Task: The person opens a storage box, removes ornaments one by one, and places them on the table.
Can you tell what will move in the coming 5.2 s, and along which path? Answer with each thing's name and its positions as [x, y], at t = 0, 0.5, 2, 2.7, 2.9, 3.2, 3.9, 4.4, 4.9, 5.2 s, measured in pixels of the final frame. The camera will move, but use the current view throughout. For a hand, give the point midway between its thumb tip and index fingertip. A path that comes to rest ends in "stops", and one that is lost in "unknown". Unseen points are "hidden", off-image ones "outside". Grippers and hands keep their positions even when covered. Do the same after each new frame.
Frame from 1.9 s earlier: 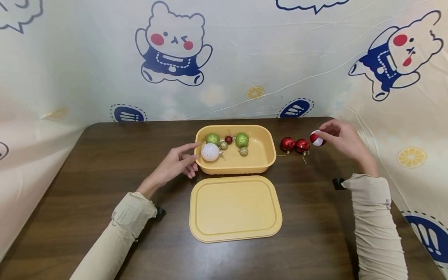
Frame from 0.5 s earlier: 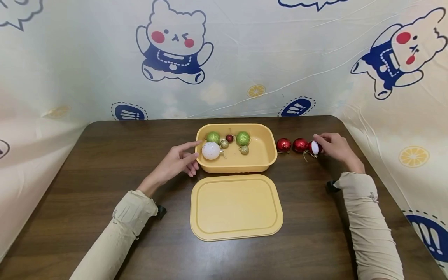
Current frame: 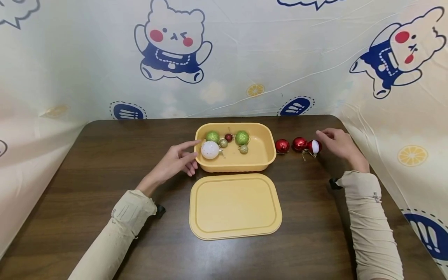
right hand: [312, 133] [308, 129] [277, 128] [246, 130] [240, 132] [233, 134] [231, 141] stops

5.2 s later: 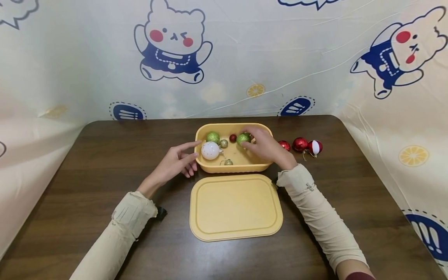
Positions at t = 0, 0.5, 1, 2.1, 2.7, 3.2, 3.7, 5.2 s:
green glitter ball ornament: [244, 139] [246, 137] [250, 133] [269, 136] [288, 141] [293, 153] [291, 159] [296, 158]
right hand: [233, 140] [235, 135] [240, 133] [260, 135] [279, 139] [284, 151] [284, 156] [291, 155]

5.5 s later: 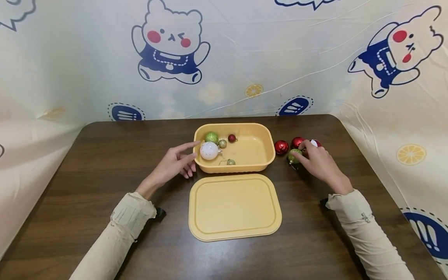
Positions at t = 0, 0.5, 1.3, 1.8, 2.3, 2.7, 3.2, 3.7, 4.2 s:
right hand: [291, 153] [291, 150] [291, 146] [278, 145] [254, 143] [231, 143] [211, 144] [203, 150] [200, 153]

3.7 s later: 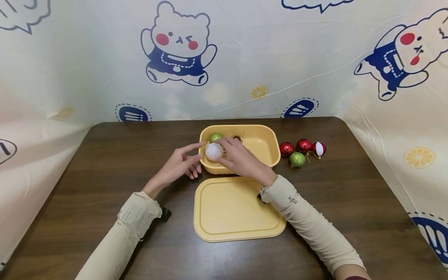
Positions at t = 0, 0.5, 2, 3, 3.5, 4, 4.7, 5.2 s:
white ball ornament: [214, 152] [212, 153] [215, 159] [217, 156] [236, 152] [245, 150] [261, 151] [271, 149]
right hand: [208, 151] [206, 153] [209, 158] [211, 154] [229, 150] [240, 149] [257, 149] [267, 148]

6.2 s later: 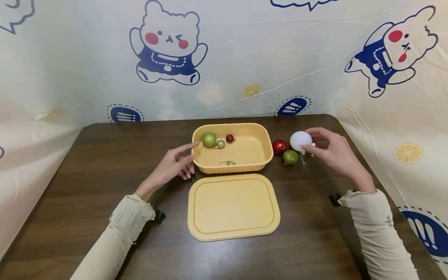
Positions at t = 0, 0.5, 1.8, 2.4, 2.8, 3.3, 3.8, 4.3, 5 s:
white ball ornament: [301, 142] [308, 149] [302, 156] stops
right hand: [297, 140] [304, 146] [299, 151] [296, 146] [279, 143] [246, 138] [226, 137] [210, 138] [201, 142]

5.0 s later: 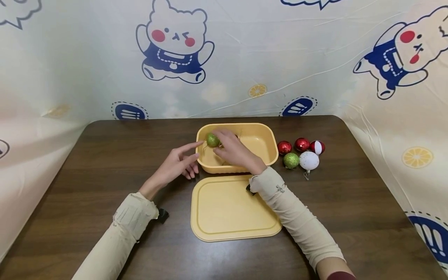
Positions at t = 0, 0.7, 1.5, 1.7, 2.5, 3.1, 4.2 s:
green glitter ball ornament: [213, 140] [212, 144] [213, 146] [214, 145] [214, 143] [219, 137] [239, 142]
right hand: [205, 141] [205, 145] [205, 143] [205, 142] [205, 140] [208, 135] [230, 141]

